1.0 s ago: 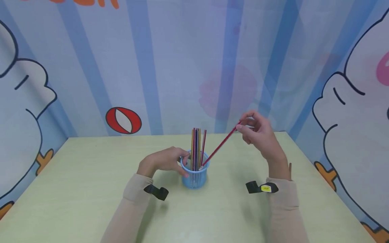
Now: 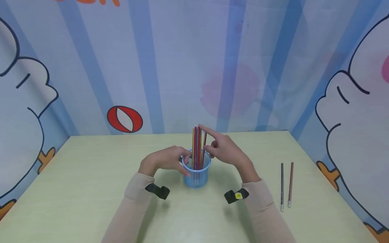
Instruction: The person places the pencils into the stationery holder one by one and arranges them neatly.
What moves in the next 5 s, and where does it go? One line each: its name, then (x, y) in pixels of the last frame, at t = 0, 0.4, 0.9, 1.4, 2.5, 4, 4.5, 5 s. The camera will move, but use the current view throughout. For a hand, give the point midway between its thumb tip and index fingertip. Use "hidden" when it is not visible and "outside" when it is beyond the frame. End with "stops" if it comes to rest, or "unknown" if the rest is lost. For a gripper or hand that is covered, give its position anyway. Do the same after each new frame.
dark blue striped pencil: (282, 186) (282, 186) (282, 184) (283, 181) (256, 183) (221, 142) (213, 150) (201, 151)
right hand: (201, 135) (204, 135) (228, 129) (255, 147) (247, 158) (238, 123) (221, 127) (202, 134)

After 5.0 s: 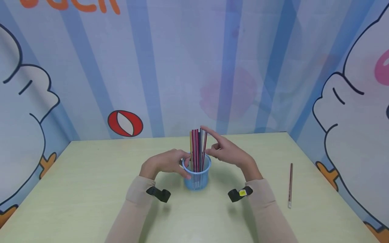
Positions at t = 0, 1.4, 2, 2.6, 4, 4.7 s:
reddish-brown striped pencil: (291, 185) (291, 185) (287, 183) (255, 177) (208, 157) (197, 156)
right hand: (202, 137) (261, 146) (275, 159) (237, 159) (214, 132) (196, 138)

